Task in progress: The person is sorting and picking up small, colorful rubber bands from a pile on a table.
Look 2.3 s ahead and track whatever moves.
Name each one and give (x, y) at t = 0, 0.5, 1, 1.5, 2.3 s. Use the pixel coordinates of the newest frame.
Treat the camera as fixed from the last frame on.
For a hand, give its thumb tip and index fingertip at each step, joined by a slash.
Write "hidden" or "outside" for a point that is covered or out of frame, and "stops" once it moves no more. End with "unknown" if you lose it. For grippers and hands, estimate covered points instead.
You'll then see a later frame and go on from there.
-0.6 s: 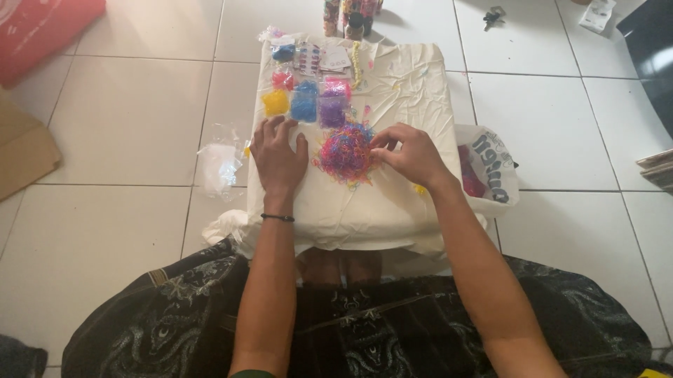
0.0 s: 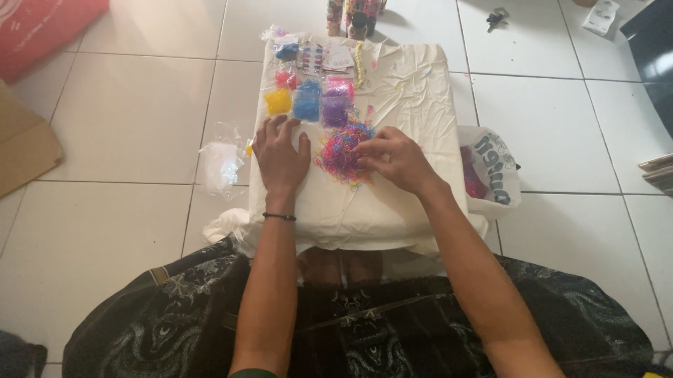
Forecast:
right hand: (362, 164)/(355, 152) (369, 162)/(363, 149) (370, 160)/(364, 152) (368, 156)/(368, 148) (371, 151)/(365, 144)

